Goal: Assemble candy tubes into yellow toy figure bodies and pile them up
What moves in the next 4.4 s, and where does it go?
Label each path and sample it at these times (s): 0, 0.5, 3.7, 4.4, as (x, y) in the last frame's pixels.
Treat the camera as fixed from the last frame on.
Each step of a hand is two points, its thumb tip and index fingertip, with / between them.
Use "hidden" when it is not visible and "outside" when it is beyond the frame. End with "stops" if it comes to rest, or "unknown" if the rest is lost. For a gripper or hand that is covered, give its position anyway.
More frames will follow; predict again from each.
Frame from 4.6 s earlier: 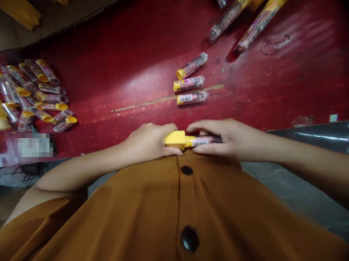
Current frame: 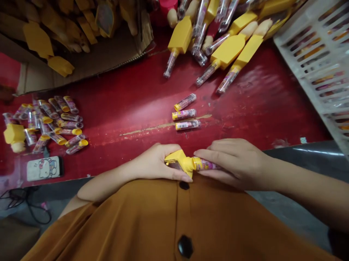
yellow toy figure body: (179, 163) (180, 170) (185, 80) (185, 80)
clear candy tube with yellow cap: (206, 165) (201, 171) (202, 97) (202, 97)
yellow toy figure body: hidden hidden (136, 117) (180, 153)
clear candy tube with yellow cap: hidden hidden (292, 86) (207, 146)
left hand: (191, 180)/(182, 165) (191, 185)/(180, 173) (133, 126)/(128, 102) (188, 170)/(181, 153)
right hand: (204, 169)/(198, 156) (190, 171)/(193, 183) (305, 71)/(294, 64) (211, 150)/(202, 140)

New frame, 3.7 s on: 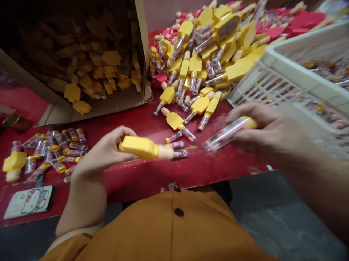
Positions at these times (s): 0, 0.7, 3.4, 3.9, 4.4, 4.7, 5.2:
yellow toy figure body: (140, 147) (174, 179) (169, 115) stops
clear candy tube with yellow cap: (229, 133) (195, 172) (188, 117) stops
yellow toy figure body: hidden hidden (205, 182) (178, 173) (174, 161) (168, 171) (174, 191)
clear candy tube with yellow cap: hidden hidden hidden hidden hidden (191, 168) (193, 189)
left hand: (139, 153)/(138, 137) (180, 191)/(174, 178) (172, 200)/(193, 188) (176, 193)/(177, 169) (181, 173)/(181, 161) (178, 185)/(178, 175) (182, 203)/(178, 192)
right hand: (223, 131)/(224, 124) (196, 174)/(189, 166) unknown

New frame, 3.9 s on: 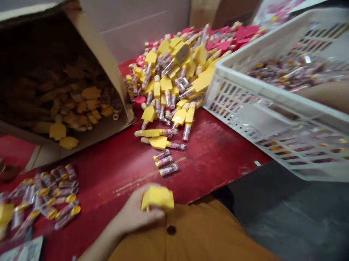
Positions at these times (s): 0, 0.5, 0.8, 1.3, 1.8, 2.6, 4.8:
yellow toy figure body: (158, 199) (165, 185) (167, 195) (175, 220) (171, 207) (175, 193) (155, 127)
clear candy tube with yellow cap: hidden hidden (185, 186) (195, 213) (189, 203) (181, 189) (172, 126)
left hand: (163, 218)/(165, 190) (162, 198)/(166, 181) (165, 210)/(165, 197) (176, 226)/(172, 213) (173, 221)/(165, 209) (167, 202)/(161, 193) (151, 198)/(154, 180)

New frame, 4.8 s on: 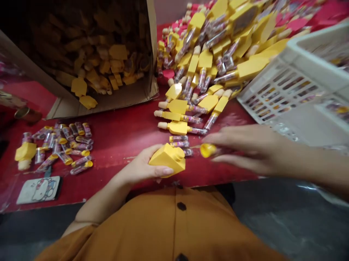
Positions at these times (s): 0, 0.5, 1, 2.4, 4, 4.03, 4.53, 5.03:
yellow toy figure body: (168, 159) (175, 197) (176, 189) (207, 78) stops
clear candy tube with yellow cap: (214, 150) (201, 197) (196, 185) (205, 99) stops
yellow toy figure body: (88, 102) (88, 102) (88, 102) hidden (171, 173) (172, 175) (177, 197) (177, 195)
clear candy tube with yellow cap: hidden hidden hidden hidden (227, 166) (213, 171) (198, 203) (200, 202)
left hand: (175, 171)/(174, 157) (177, 205)/(175, 194) (169, 186)/(172, 179) (101, 91)/(98, 96) (174, 185)/(175, 171) (175, 188)/(175, 173) (187, 219)/(179, 205) (186, 210)/(177, 199)
right hand: (210, 161)/(198, 149) (184, 194)/(189, 200) (186, 186)/(187, 192) (205, 86)/(209, 71) (218, 173)/(211, 162) (218, 173)/(211, 162) (194, 206)/(194, 192) (189, 203)/(196, 203)

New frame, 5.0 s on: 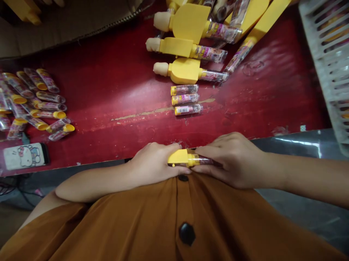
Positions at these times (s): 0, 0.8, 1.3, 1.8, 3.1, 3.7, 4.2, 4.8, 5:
yellow toy figure body: (179, 157) (170, 119) outside outside stops
clear candy tube with yellow cap: (204, 160) (201, 118) outside (214, 10) stops
yellow toy figure body: hidden hidden hidden outside (174, 150) (170, 136) hidden outside outside
clear candy tube with yellow cap: (188, 109) (188, 109) (188, 109) (184, 109) (194, 150) (194, 137) outside outside outside
yellow toy figure body: hidden hidden hidden hidden hidden hidden hidden outside (117, 57)
clear candy tube with yellow cap: (185, 99) (185, 99) (185, 99) (185, 99) (185, 99) (185, 99) (185, 99) (178, 103) (180, 104)
left hand: (189, 171)/(179, 160) (173, 131)/(167, 105) outside outside (169, 160)/(166, 152) (160, 140)/(163, 133) outside outside (91, 68)/(107, 71)
right hand: (194, 166)/(201, 164) (192, 119)/(185, 118) outside (188, 116)/(189, 109) (189, 154)/(188, 156) (182, 141)/(185, 141) unknown

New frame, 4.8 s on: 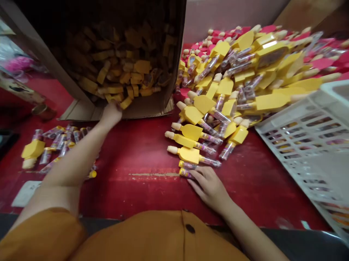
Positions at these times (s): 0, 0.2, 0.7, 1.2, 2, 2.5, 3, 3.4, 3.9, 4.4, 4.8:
yellow toy figure body: (124, 104) (155, 141) (182, 198) (182, 210) (182, 217) (180, 205) (205, 143) (224, 94) stops
clear candy tube with yellow cap: (187, 173) (189, 174) (197, 198) (207, 210) (203, 223) (201, 215) (228, 148) (247, 99) stops
yellow toy figure body: hidden hidden hidden hidden hidden hidden hidden hidden (115, 109) (180, 184) (177, 195)
clear candy tube with yellow cap: (189, 166) (189, 166) (189, 166) (189, 166) (189, 166) (189, 166) (189, 166) (189, 166) (186, 174) (211, 180) (200, 188)
left hand: (127, 106)/(126, 108) (143, 151)/(149, 150) (185, 222)/(188, 192) (188, 231)/(187, 211) (182, 222)/(180, 210) (184, 220)/(176, 202) (138, 109)/(126, 96) (129, 108)/(118, 96) (122, 114)/(115, 109) (162, 177)/(159, 170) (180, 207)/(179, 190)
right hand: (193, 180)/(189, 174) (191, 177)/(190, 171) (197, 206)/(198, 191) (209, 221)/(202, 203) (201, 228)/(199, 214) (194, 220)/(195, 208) unknown

